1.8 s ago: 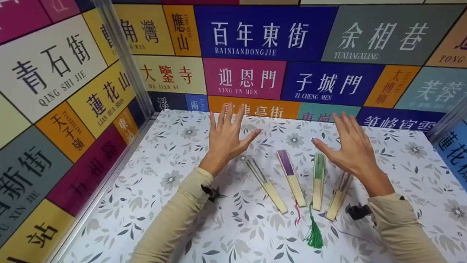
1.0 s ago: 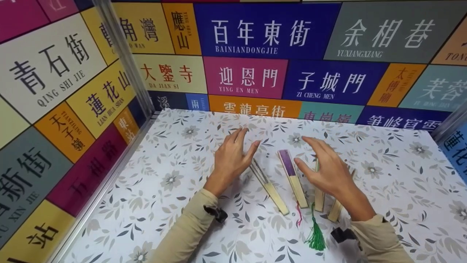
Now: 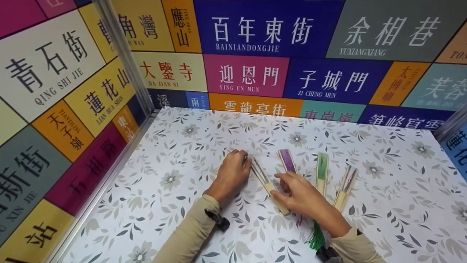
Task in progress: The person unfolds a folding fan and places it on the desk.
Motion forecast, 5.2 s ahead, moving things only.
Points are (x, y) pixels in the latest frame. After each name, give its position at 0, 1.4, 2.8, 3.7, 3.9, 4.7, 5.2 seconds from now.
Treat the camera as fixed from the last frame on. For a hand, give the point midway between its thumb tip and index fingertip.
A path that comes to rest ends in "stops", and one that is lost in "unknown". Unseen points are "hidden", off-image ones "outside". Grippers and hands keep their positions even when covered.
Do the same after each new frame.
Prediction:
white folding fan with red blossoms: (267, 185) (269, 171) (279, 150) (279, 150) (280, 149) (282, 149) (283, 147)
left hand: (254, 155) (261, 146) (282, 153) stops
right hand: (277, 180) (277, 179) (287, 163) (289, 162) (289, 162) (292, 161) (295, 160)

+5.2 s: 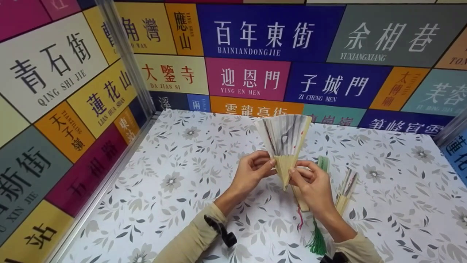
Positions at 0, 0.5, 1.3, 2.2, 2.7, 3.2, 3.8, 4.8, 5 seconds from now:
white folding fan with red blossoms: (285, 150) (286, 149) (288, 148) (289, 145) (290, 144) (291, 142) (291, 141) stops
left hand: (279, 157) (279, 156) (278, 155) (275, 155) (275, 154) (274, 153) (272, 153) (268, 150) (268, 150)
right hand: (295, 163) (297, 163) (300, 163) (303, 161) (305, 160) stops

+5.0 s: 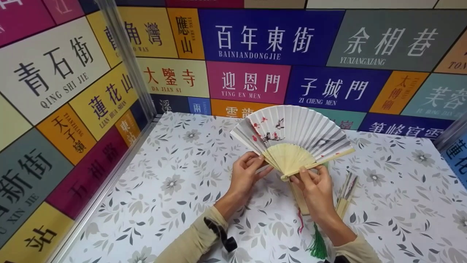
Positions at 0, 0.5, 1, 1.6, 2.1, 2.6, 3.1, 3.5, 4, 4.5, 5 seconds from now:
white folding fan with red blossoms: (290, 142) (290, 141) (290, 140) (290, 139) (290, 138) (290, 137) (289, 136) (290, 136) (284, 139) (280, 139) (276, 136)
left hand: (268, 153) (268, 153) (267, 154) (266, 153) (265, 154) (264, 153) (264, 152) (271, 156) (278, 163) (275, 161) (270, 157)
right hand: (308, 162) (308, 161) (308, 160) (307, 161) (307, 161) (306, 161) (307, 160) (309, 160) (304, 162) (301, 162) (294, 161)

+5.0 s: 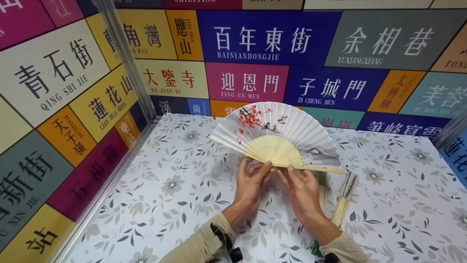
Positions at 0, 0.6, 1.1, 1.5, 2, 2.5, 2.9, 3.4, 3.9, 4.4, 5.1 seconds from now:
white folding fan with red blossoms: (275, 135) (240, 128) (208, 129) (202, 134) (206, 135) stops
purple folding fan with pink tassel: (298, 195) (298, 195) (298, 195) (298, 195) (298, 195) (294, 183) (294, 182) (292, 175) (293, 158) (297, 151) (297, 152)
left hand: (269, 156) (238, 143) (208, 141) (200, 141) (206, 145) (201, 142) (230, 142) (281, 169) (299, 161) (298, 156) (295, 157)
right hand: (294, 161) (288, 165) (303, 166) (313, 174) (305, 181) (298, 186) (300, 185) (298, 180) (299, 166) (305, 164) (304, 166)

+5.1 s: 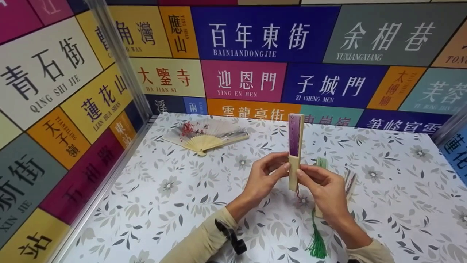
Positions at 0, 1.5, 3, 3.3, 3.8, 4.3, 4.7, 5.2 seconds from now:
purple folding fan with pink tassel: (295, 153) (295, 153) (300, 151) (301, 150) (302, 148) stops
left hand: (293, 157) (291, 159) (289, 157) (288, 156) (286, 155) stops
right hand: (303, 166) (304, 168) (309, 167) (310, 166) (312, 165) stops

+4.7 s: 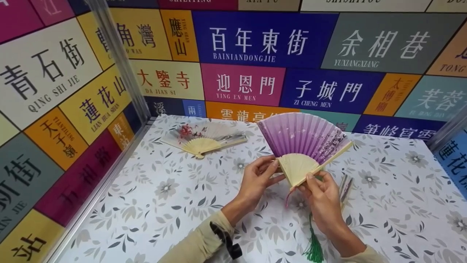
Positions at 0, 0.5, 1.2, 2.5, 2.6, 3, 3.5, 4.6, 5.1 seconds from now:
purple folding fan with pink tassel: (300, 150) (300, 150) (299, 149) (297, 146) (297, 146) (296, 144) (294, 142) (292, 146) (286, 154)
left hand: (283, 157) (282, 158) (280, 157) (275, 155) (275, 156) (273, 155) (270, 154) (268, 160) (266, 168)

